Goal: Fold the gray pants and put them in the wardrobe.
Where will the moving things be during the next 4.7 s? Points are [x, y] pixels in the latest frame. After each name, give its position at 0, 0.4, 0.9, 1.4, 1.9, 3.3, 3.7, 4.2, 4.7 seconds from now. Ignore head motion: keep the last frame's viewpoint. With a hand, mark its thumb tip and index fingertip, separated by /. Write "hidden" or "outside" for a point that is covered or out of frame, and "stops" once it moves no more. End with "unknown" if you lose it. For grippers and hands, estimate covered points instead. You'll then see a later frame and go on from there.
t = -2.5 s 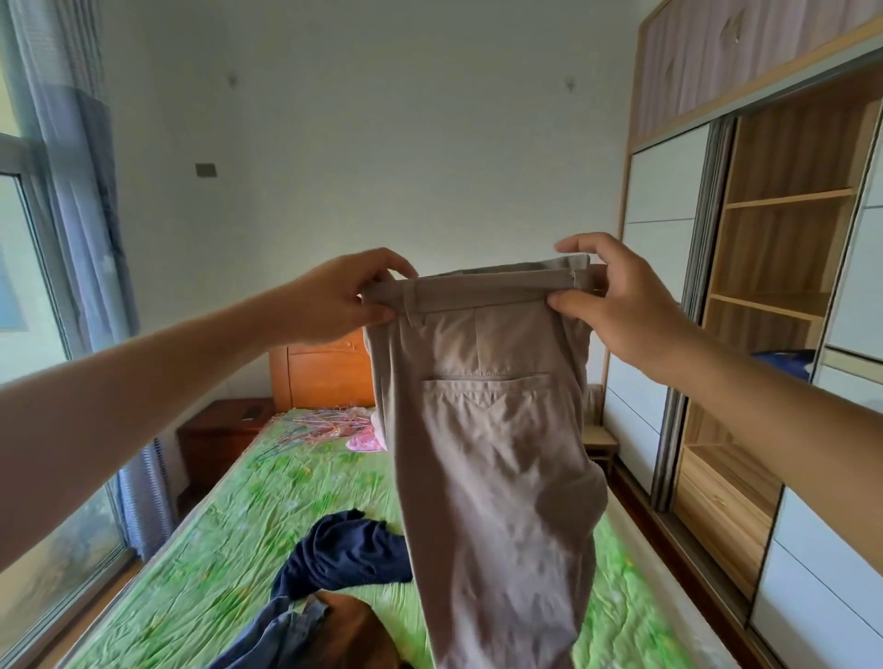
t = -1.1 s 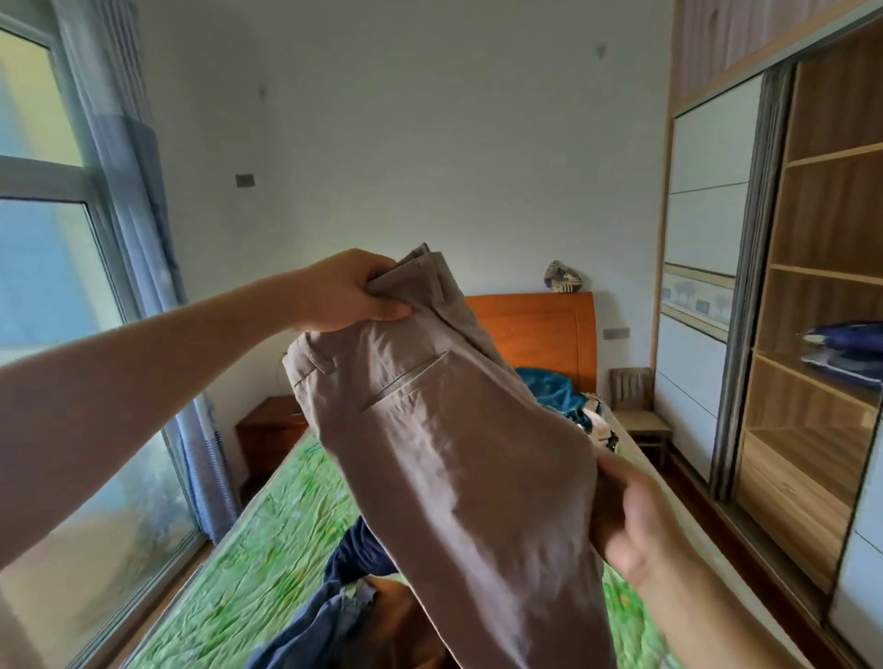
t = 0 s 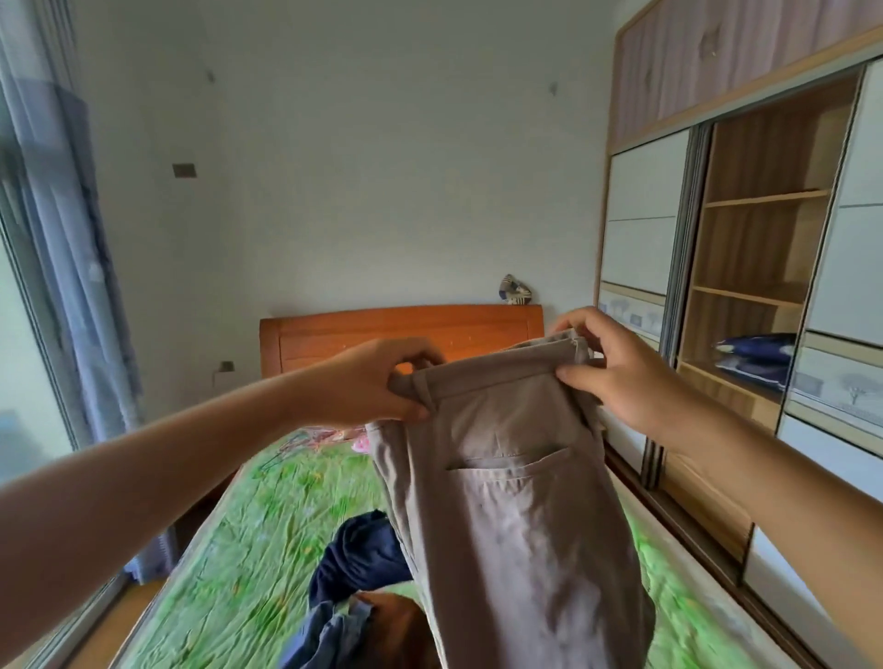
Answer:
gray pants: [517, 510] [505, 568] [656, 598] [740, 599] [756, 581] [766, 597] [752, 592] [778, 600] [780, 561]
left hand: [425, 418]/[446, 378] [441, 449]/[451, 430] [540, 498]/[530, 490] [658, 450]/[654, 452] [668, 447]/[648, 443] [679, 455]/[663, 448] [663, 454]/[654, 449] [666, 479]/[672, 461] [659, 428]/[646, 429]
right hand: [555, 369]/[544, 339] [602, 419]/[572, 415] [728, 435]/[707, 436] [794, 520]/[751, 485] [836, 519]/[821, 506] [800, 475]/[776, 438] [788, 479]/[782, 456] [811, 461]/[845, 475] [835, 430]/[856, 421]

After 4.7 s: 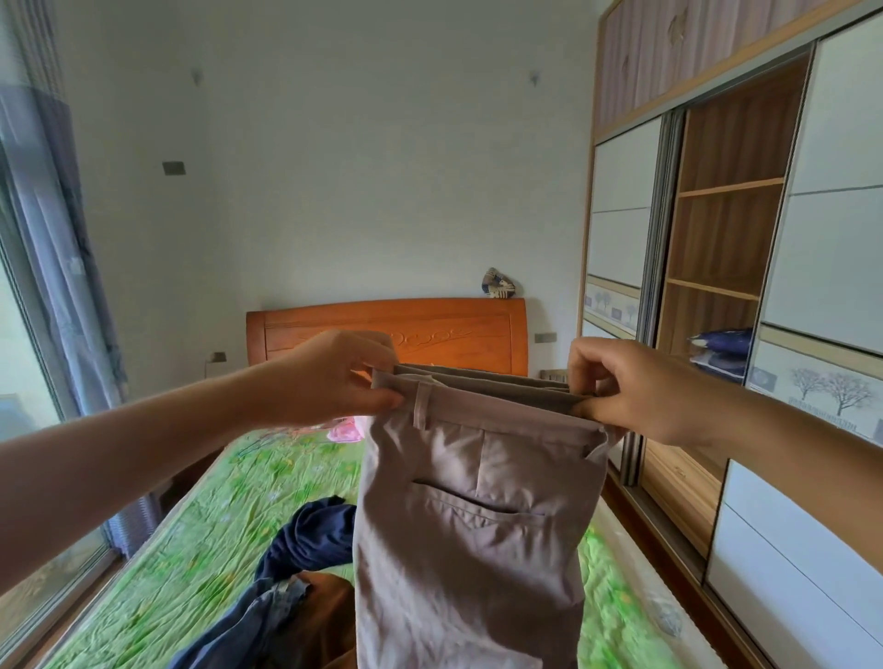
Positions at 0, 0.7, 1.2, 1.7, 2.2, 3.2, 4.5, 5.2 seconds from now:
gray pants: [476, 524] [467, 482] [445, 496] [457, 479] [446, 462] [447, 437] [525, 502] [535, 494]
left hand: [400, 401]/[380, 401] [375, 331]/[369, 303] [470, 313]/[479, 238] [470, 320]/[460, 297] [452, 282]/[428, 262] [445, 247]/[430, 228] [417, 371]/[406, 328] [477, 399]/[470, 385]
right hand: [570, 406]/[576, 396] [559, 349]/[561, 287] [499, 349]/[493, 331] [572, 558]/[562, 557] [569, 458]/[551, 446] [580, 440]/[563, 443] [567, 355]/[566, 340] [576, 399]/[577, 392]

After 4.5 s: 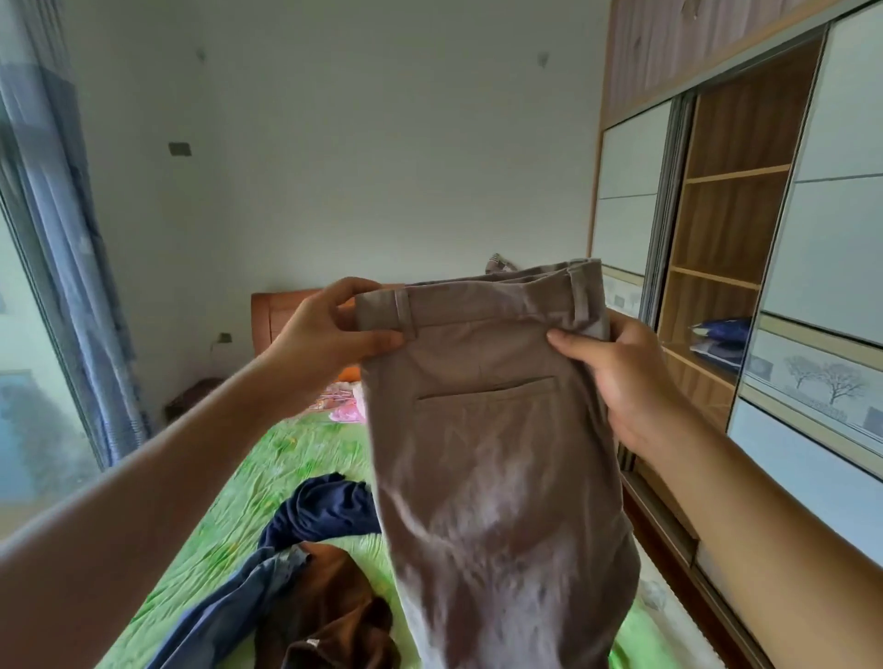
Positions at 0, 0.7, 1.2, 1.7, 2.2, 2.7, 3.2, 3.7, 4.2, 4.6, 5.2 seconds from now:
gray pants: [499, 469] [519, 469] [507, 508] [501, 505] [507, 603] [509, 635] [510, 658] outside outside outside [515, 608]
left hand: [401, 346]/[393, 306] [467, 379]/[461, 366] [463, 448]/[464, 441] [460, 435]/[450, 416] [474, 627]/[468, 615] outside outside outside outside outside [466, 632]/[479, 641]
right hand: [545, 334]/[544, 319] [563, 380]/[563, 374] [541, 443]/[543, 448] [514, 431]/[516, 425] [527, 621]/[548, 614] [535, 646]/[546, 641] outside outside outside outside [547, 642]/[550, 644]

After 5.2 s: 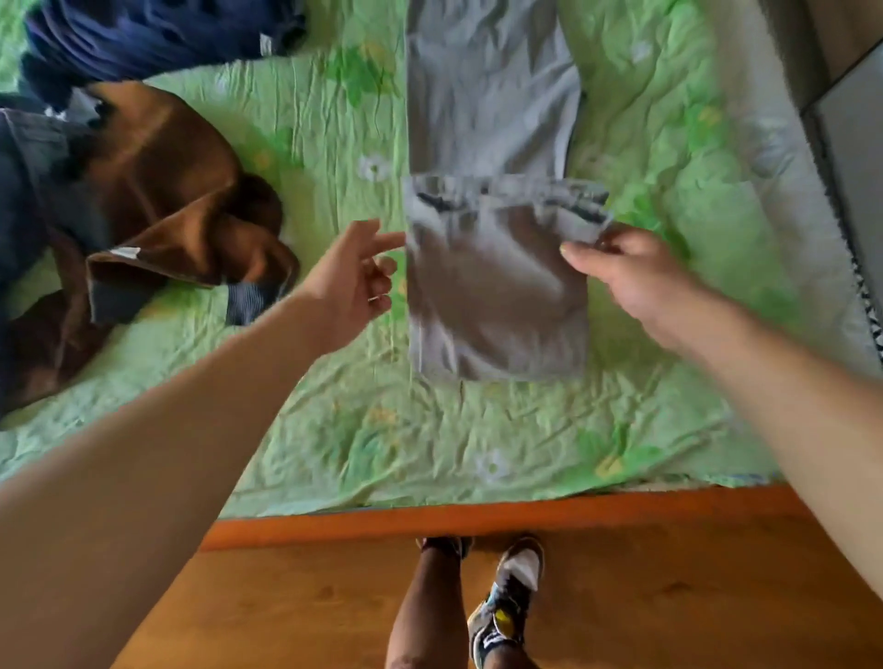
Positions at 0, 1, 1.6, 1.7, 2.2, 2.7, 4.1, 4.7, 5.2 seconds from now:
gray pants: [494, 186] [492, 194] [492, 187] [492, 187] [477, 86] [485, 122] [503, 220] [499, 181] [501, 184]
left hand: [381, 236]/[409, 250] [463, 273]/[458, 276] [456, 339]/[447, 329] [448, 341]/[446, 330] [415, 116]/[416, 112] [433, 260]/[436, 254] [445, 253]/[447, 253] [441, 217]/[445, 220] [454, 323]/[459, 329]
right hand: [557, 251]/[564, 255] [538, 259]/[552, 244] [537, 329]/[562, 306] [530, 336]/[538, 318] [537, 92]/[520, 90] [535, 254]/[536, 245] [526, 230]/[529, 238] [531, 199]/[523, 217] [547, 313]/[539, 317]

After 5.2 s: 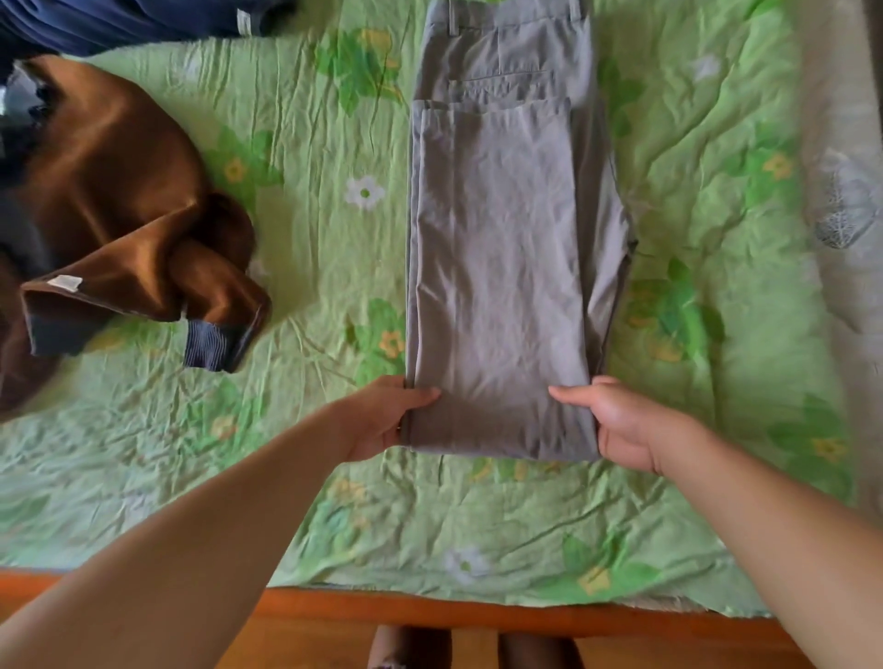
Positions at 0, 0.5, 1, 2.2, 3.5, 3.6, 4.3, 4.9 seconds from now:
gray pants: [510, 234] [512, 299] [509, 310] [511, 270] [510, 280] stops
left hand: [439, 396]/[446, 397] [436, 483]/[445, 484] [436, 320]/[441, 312] [437, 146]/[443, 154] [432, 377]/[418, 363] [428, 380]/[410, 349] [457, 349]/[433, 291] [459, 348]/[434, 291]
right hand: [547, 397]/[539, 395] [543, 481]/[551, 470] [534, 327]/[527, 323] [542, 146]/[557, 169] [575, 361]/[576, 363] [591, 356]/[584, 349] [600, 361]/[625, 283] [658, 297]/[634, 281]

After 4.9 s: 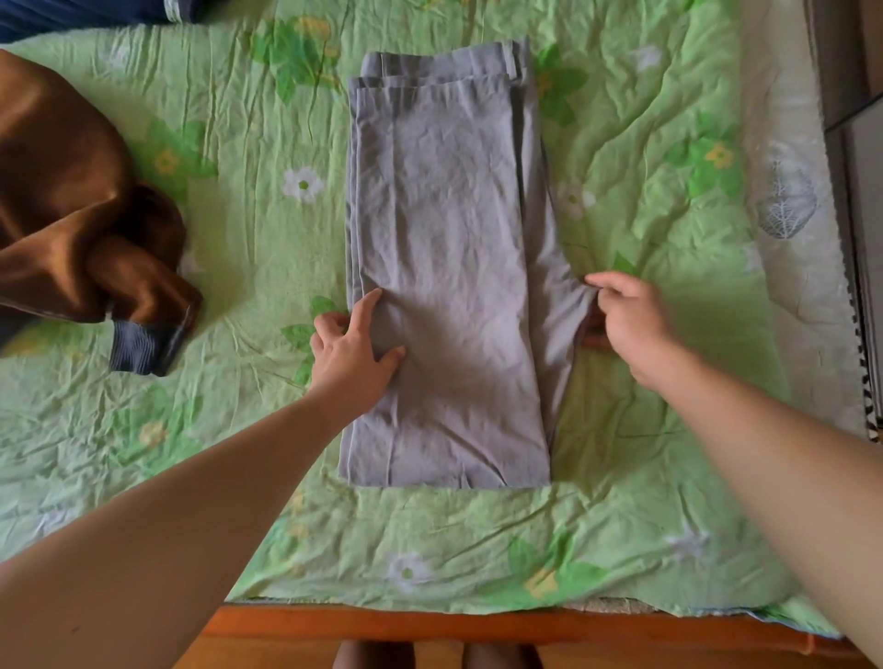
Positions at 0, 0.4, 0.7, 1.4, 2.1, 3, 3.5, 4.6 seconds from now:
gray pants: [453, 276] [454, 274] [454, 271] [446, 272] [447, 147] [454, 186] [456, 318] [463, 287]
left hand: [401, 344]/[375, 286] [402, 346]/[375, 286] [377, 389]/[385, 345] [343, 416]/[367, 385] [358, 161]/[370, 156] [372, 246]/[384, 231] [372, 389]/[385, 373] [360, 214]/[355, 202]
right hand: [602, 288]/[578, 273] [585, 316]/[579, 327] [533, 380]/[551, 389] [571, 390]/[521, 361] [504, 131]/[508, 160] [520, 235]/[502, 242] [526, 385]/[510, 386] [525, 219]/[538, 217]

